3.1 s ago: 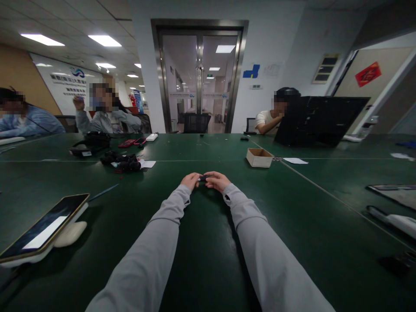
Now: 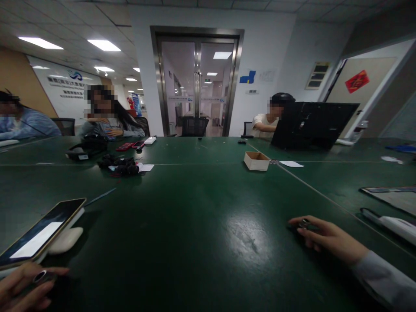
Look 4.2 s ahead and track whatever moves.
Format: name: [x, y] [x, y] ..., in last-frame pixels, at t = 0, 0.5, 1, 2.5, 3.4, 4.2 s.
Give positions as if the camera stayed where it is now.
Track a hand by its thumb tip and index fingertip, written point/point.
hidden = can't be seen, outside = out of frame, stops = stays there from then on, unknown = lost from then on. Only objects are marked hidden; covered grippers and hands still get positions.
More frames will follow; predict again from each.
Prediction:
small black connector body: [304, 224] [222, 194] [202, 179] stops
right hand: [298, 228]/[288, 222] [220, 200]/[219, 193] [199, 182]/[201, 179] [203, 180]/[203, 177] [201, 184]/[202, 177] [202, 179]/[203, 178]

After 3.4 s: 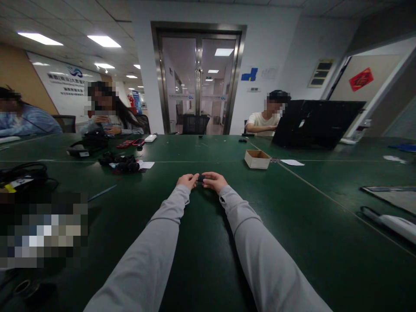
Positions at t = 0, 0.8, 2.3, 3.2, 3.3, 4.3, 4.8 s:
left hand: [199, 175]/[197, 183] [197, 177]/[199, 175] [197, 176]/[200, 175] unknown

